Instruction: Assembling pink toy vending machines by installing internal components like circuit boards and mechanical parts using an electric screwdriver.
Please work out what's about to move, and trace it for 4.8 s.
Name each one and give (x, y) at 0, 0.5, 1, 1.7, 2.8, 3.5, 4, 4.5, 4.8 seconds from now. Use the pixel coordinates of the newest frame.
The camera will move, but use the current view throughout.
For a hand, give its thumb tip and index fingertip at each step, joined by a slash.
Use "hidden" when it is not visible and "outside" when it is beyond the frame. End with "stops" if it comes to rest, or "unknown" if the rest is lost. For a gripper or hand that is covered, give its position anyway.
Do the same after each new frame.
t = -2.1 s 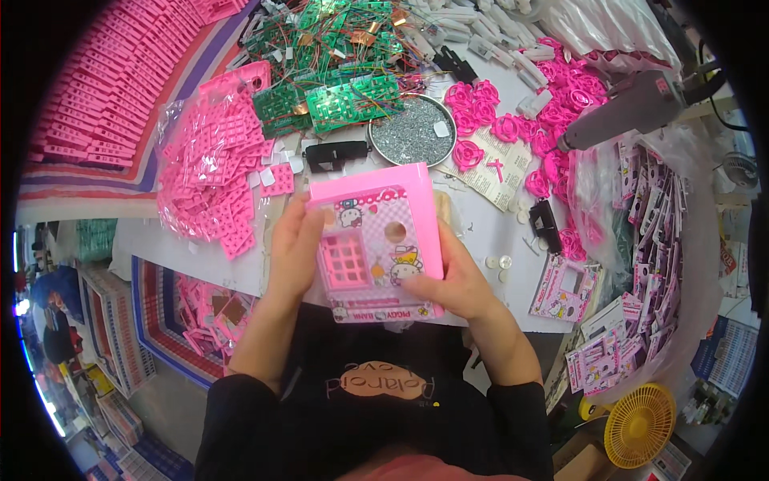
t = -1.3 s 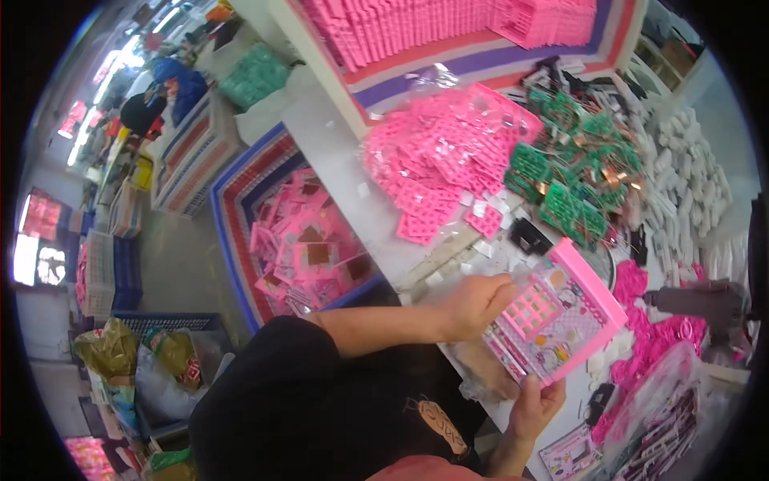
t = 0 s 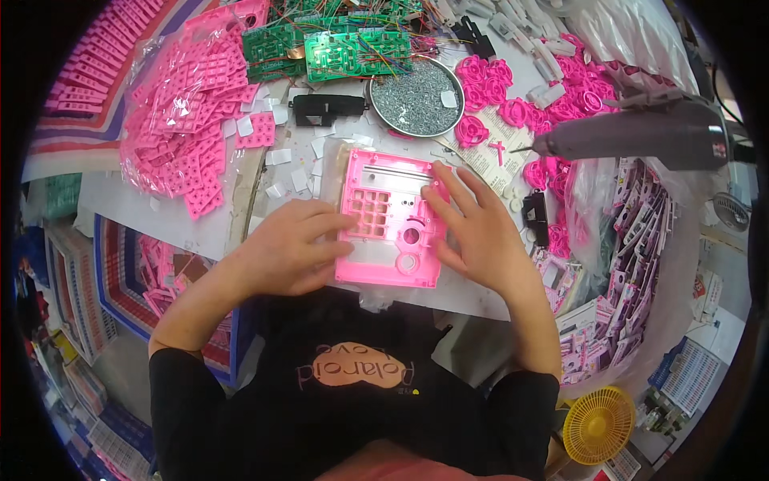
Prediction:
gray electric screwdriver: (637, 135) (637, 135) (637, 135) (637, 135) (638, 77) (563, 285) (549, 275) (523, 269) (505, 280)
left hand: (325, 267)/(345, 249) (361, 271)/(375, 244) (395, 245)/(400, 228) (375, 255)/(382, 236) (429, 115)/(426, 109) (401, 248)/(402, 244) (391, 273)/(402, 242) (378, 254)/(392, 242) (377, 251)/(390, 240)
right hand: (440, 242)/(431, 194) (473, 213)/(477, 190) (476, 212)/(470, 198) (408, 231)/(412, 221) (618, 80)/(634, 60) (477, 301)/(501, 243) (481, 268)/(497, 224) (438, 260)/(458, 224) (407, 258)/(435, 237)

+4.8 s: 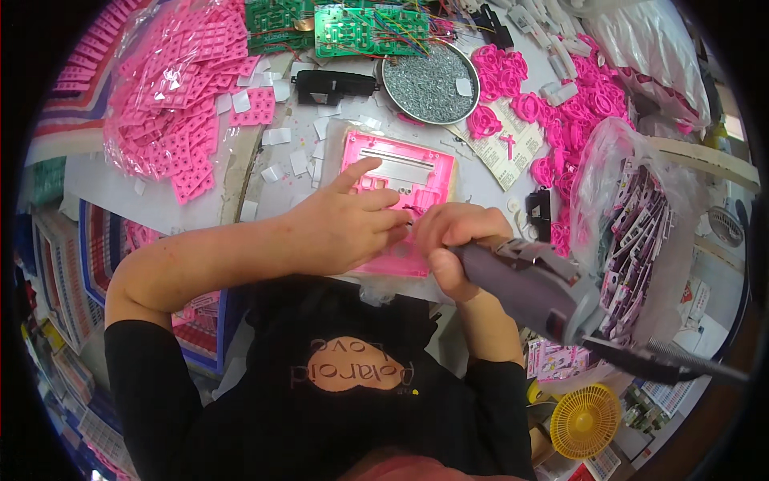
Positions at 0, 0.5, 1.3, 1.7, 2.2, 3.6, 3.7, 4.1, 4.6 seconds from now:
gray electric screwdriver: (523, 284) (553, 278) (562, 293) (494, 291) (628, 196) (647, 177) stops
pink keypad button piece: (252, 106) (252, 106) (252, 106) (252, 106) (269, 95) (366, 199) stops
brown and green wired circuit board: (344, 31) (344, 31) (344, 31) (344, 31) (344, 31) (344, 31) (344, 31) (350, 30) outside
left hand: (380, 241)/(394, 230) (393, 249)/(400, 232) (405, 244)/(405, 228) (389, 250)/(391, 236) (260, 109)/(255, 94) (343, 243)/(356, 226) (339, 240)/(349, 221) (332, 51)/(313, 59) (299, 5)/(289, 12)
right hand: (421, 256)/(453, 234) (476, 268)/(493, 221) (479, 282)/(503, 239) (408, 252)/(435, 236) (563, 193)/(596, 138) (375, 195)/(385, 176) (381, 207)/(391, 177) (346, 280)/(357, 198) (378, 186)/(386, 148)

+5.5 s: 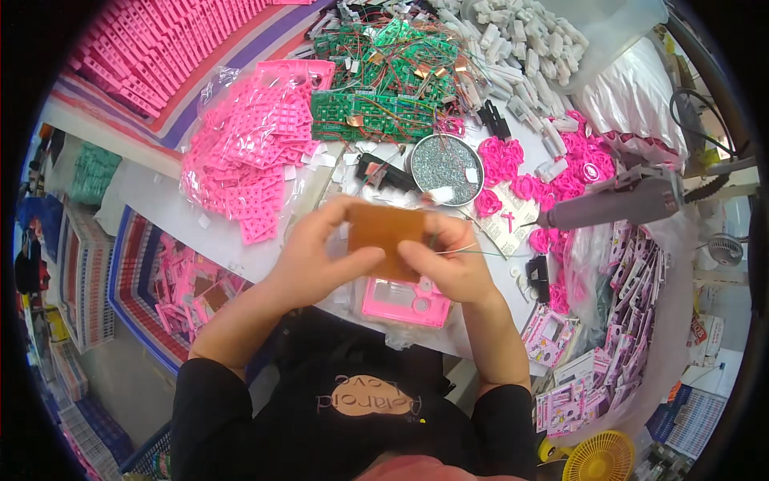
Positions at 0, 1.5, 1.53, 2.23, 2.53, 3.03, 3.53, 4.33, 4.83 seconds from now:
brown and green wired circuit board: (386, 240) (334, 221) (330, 223) (381, 310) (385, 322) (287, 191) (256, 42) (375, 302) (414, 397)
brown and green wired circuit board: hidden hidden hidden (353, 237) (349, 241) (346, 245) (294, 160) stops
left hand: (368, 244)/(372, 211) (303, 217)/(334, 191) (300, 219)/(329, 192) (367, 312)/(374, 305) (380, 321)/(381, 314) (285, 209)/(291, 205) (252, 58)/(266, 52) (364, 311)/(380, 290) (401, 420)/(424, 401)
right hand: (406, 238)/(394, 225) (376, 224)/(362, 220) (381, 226)/(366, 220) (422, 356)/(429, 308) (403, 348)/(412, 315) (501, 354)/(507, 333) (401, 250)/(398, 234) (412, 359)/(396, 282) (447, 416)/(432, 390)

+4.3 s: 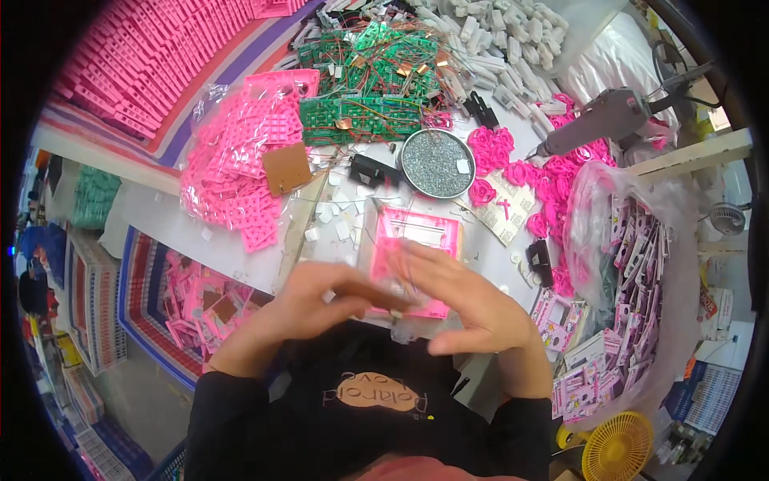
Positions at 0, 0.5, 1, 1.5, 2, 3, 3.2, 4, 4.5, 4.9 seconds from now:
gray electric screwdriver: (595, 124) (595, 124) (595, 124) (595, 124) (595, 124) (595, 124) (595, 124) (603, 127) (416, 166) (441, 237)
brown and green wired circuit board: (373, 296) (425, 393) (421, 283) (399, 262) (398, 262) (396, 262) (394, 263) (406, 260) stops
left hand: (365, 307)/(380, 285) (410, 413)/(432, 393) (358, 322)/(366, 311) (353, 289)/(356, 282) (365, 292)/(370, 276) (435, 173)/(433, 169) (446, 161)/(437, 160) (391, 275)/(393, 270) (393, 276)/(395, 270) (396, 279)/(394, 272)
right hand: (414, 350)/(393, 276) (455, 406)/(437, 380) (426, 282)/(420, 265) (400, 254)/(400, 242) (397, 255)/(400, 239) (393, 298)/(400, 266) (391, 298)/(398, 266) (599, 142)/(619, 121) (442, 214)/(451, 157) (413, 262)/(427, 237)

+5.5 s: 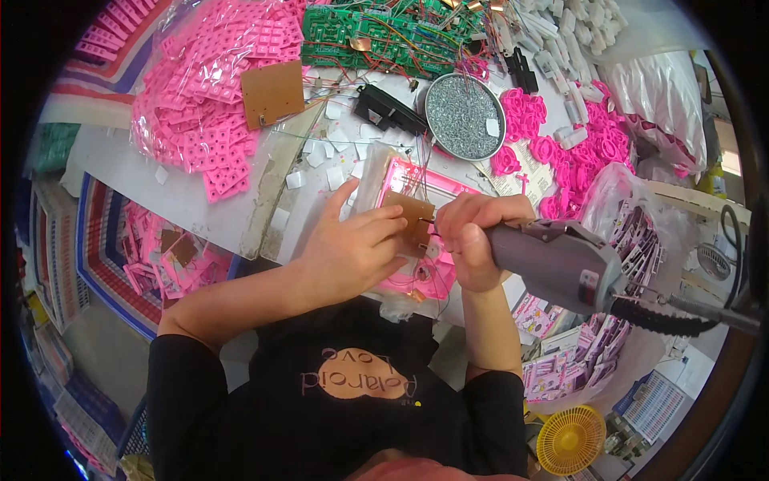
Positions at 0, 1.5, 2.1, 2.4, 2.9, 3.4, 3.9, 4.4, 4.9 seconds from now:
gray electric screwdriver: (543, 256) (587, 299) (555, 323) (525, 296) (523, 300) (539, 283) (501, 245) (557, 241) (542, 252)
left hand: (396, 262)/(389, 250) (420, 220)/(421, 211) (397, 262)/(394, 260) (368, 234)/(349, 235) (380, 254)/(378, 250) (388, 260)/(384, 243) (394, 296)/(393, 287) (382, 281)/(382, 274) (382, 278)/(383, 273)
right hand: (459, 231)/(483, 217) (531, 293)/(543, 256) (470, 320)/(496, 285) (439, 280)/(462, 257) (428, 291)/(448, 269) (440, 266)/(464, 235) (390, 219)/(421, 205) (488, 223)/(496, 198) (458, 233)/(477, 215)

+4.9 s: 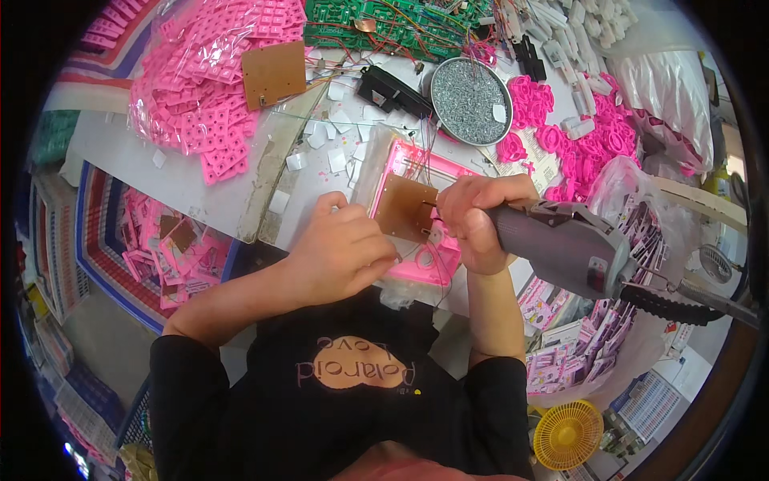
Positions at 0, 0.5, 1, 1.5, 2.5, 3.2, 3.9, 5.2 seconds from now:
gray electric screwdriver: (550, 242) (551, 251) (660, 203) stops
left hand: (384, 264)/(386, 258) (382, 269)/(387, 264) (380, 254)/(383, 250) (373, 224)/(383, 219) (391, 254)/(390, 255) (392, 254)/(392, 253) (397, 260)/(397, 249) (392, 260)/(391, 253)
right hand: (466, 218)/(485, 200) (457, 220)/(480, 205) (427, 251)/(441, 204) (431, 261)/(429, 241) (408, 264)/(404, 236) (413, 248)/(415, 235) (414, 250)/(418, 237) (411, 255)/(418, 249)

